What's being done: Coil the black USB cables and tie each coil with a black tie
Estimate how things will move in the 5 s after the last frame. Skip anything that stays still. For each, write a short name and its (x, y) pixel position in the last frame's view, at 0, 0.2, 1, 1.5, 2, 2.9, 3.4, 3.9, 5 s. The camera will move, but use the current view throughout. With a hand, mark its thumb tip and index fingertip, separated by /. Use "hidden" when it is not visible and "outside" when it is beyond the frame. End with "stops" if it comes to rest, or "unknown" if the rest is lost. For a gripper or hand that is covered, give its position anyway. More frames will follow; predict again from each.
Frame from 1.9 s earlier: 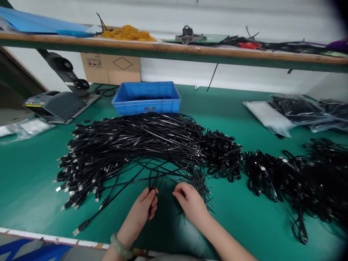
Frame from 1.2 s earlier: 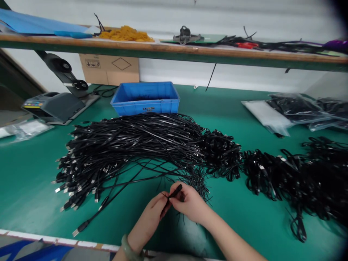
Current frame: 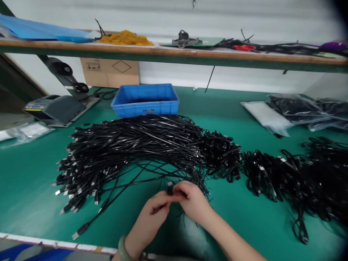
black USB cable: (171, 191) (176, 208) (225, 141) hidden hidden hidden hidden hidden hidden
black USB cable: hidden hidden (160, 175) (169, 178) (159, 176) (173, 205) (148, 190) (155, 187) (169, 193)
black twist tie: hidden hidden hidden hidden hidden hidden hidden (167, 183) (168, 195)
left hand: (170, 207)/(178, 208) (166, 200)/(174, 189) (158, 178)/(159, 176) (154, 186)/(155, 190) (141, 186)/(143, 181) (176, 205)/(177, 209) (154, 187)/(152, 196) (159, 192)/(159, 195) (167, 190)/(167, 202)
right hand: (177, 195)/(174, 198) (173, 198)/(175, 201) (224, 137)/(221, 136) (189, 172)/(187, 175) (190, 184)/(183, 182) (170, 188)/(172, 186) (175, 196)/(172, 198) (167, 193)/(170, 184) (171, 195)/(170, 199)

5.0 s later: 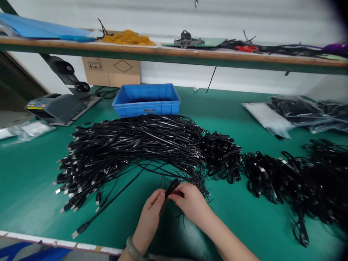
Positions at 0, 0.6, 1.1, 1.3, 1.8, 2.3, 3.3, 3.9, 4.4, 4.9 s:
black USB cable: (169, 194) (171, 194) (170, 188) (178, 189) (218, 145) hidden hidden hidden hidden hidden
black USB cable: hidden hidden hidden hidden (162, 174) (170, 181) (164, 196) (173, 207) (174, 206) (158, 191)
black twist tie: (167, 196) (172, 195) (172, 189) (176, 192) hidden hidden hidden hidden hidden hidden
left hand: (167, 190)/(167, 202) (168, 204)/(173, 211) (168, 192)/(172, 203) (172, 189)/(178, 202) (156, 175)/(158, 173) (167, 183)/(166, 183) (166, 196)/(170, 204) (161, 195)/(157, 210) (177, 201)/(176, 213) (161, 186)/(164, 189)
right hand: (171, 195)/(170, 199) (178, 193)/(174, 197) (176, 191)/(174, 195) (177, 191)/(183, 184) (218, 142)/(211, 139) (178, 177)/(176, 184) (180, 200)/(171, 199) (182, 207)/(177, 207) (176, 187)/(179, 186) (182, 205)/(181, 208)

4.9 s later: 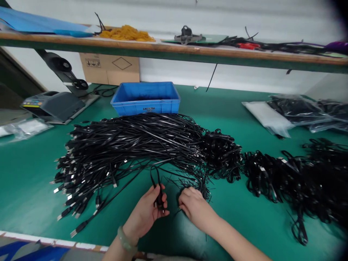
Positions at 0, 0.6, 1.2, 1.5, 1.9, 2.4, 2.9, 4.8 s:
black USB cable: (158, 190) (163, 185) (175, 192) (177, 196) (175, 200) (173, 190) (175, 194) hidden
black twist tie: (178, 210) (172, 181) (170, 191) (169, 193) (173, 198) (174, 189) (177, 190) hidden
left hand: (161, 186)/(164, 188) (166, 190)/(169, 184) (171, 198)/(176, 201) (171, 193)/(171, 203) (175, 194)/(173, 208) (166, 188)/(178, 208) (168, 200)/(180, 196) (153, 174)/(159, 176)
right hand: (182, 204)/(180, 207) (175, 187)/(176, 181) (169, 189)/(175, 190) (172, 196)/(174, 194) (176, 202)/(167, 192) (179, 189)/(173, 192) (177, 193)/(179, 198) unknown

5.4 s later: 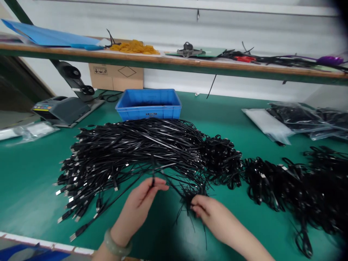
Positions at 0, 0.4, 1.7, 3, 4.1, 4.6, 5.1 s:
black USB cable: (170, 185) (169, 208) (173, 202) (164, 190) (180, 205) (175, 202) (177, 207)
black twist tie: hidden hidden hidden (174, 185) (175, 204) (177, 195) (178, 193)
left hand: (157, 187)/(163, 185) (164, 221)/(168, 228) (176, 202)/(175, 214) (169, 193)/(167, 203) (177, 200)/(173, 217) (167, 190)/(176, 199) (169, 204)/(178, 194)
right hand: (198, 204)/(196, 208) (190, 189)/(191, 195) (179, 192)/(181, 190) (178, 192)/(178, 181) (175, 212)/(168, 197) (181, 199)/(177, 204) (180, 200)/(180, 206)

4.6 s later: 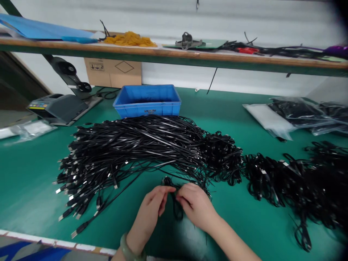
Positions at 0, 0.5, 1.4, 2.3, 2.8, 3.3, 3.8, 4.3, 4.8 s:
black USB cable: (175, 200) (177, 204) (219, 144) hidden hidden hidden hidden hidden hidden
black USB cable: hidden hidden hidden (181, 199) (200, 172) (174, 199) (172, 206) (181, 201) (160, 194)
left hand: (166, 188)/(176, 196) (169, 202)/(177, 192) (167, 187)/(171, 189) (167, 195)/(172, 190) (142, 200)/(148, 209) (174, 207)/(175, 217) (166, 187)/(161, 198) (178, 197)/(183, 207) (164, 188)/(165, 199)
right hand: (181, 196)/(176, 201) (180, 197)/(180, 204) (224, 137)/(216, 134) (199, 197)/(190, 200) (260, 153)/(258, 147) (184, 195)/(178, 189) (182, 198)/(176, 201) (185, 189)/(187, 184) (182, 186)/(182, 188)

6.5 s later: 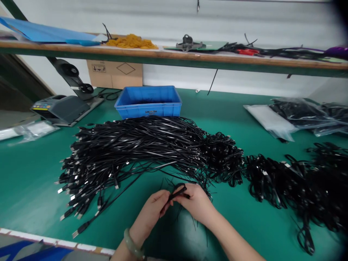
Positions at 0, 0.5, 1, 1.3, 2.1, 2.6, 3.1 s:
black USB cable: hidden hidden hidden hidden (164, 158) (159, 180) (156, 170)
black twist tie: (171, 197) (173, 196) (176, 192) (174, 194) hidden hidden hidden
left hand: (173, 191)/(172, 206) (168, 200)/(173, 201) (172, 197)/(176, 190) (171, 192)/(177, 207) (164, 188)/(168, 188) (144, 191)/(148, 189) (123, 186)/(128, 180)
right hand: (174, 197)/(171, 203) (177, 196)/(175, 202) (176, 194)/(180, 198) (175, 193)/(180, 188) (167, 159)/(164, 153) (182, 171)/(168, 170) (199, 171)/(191, 167)

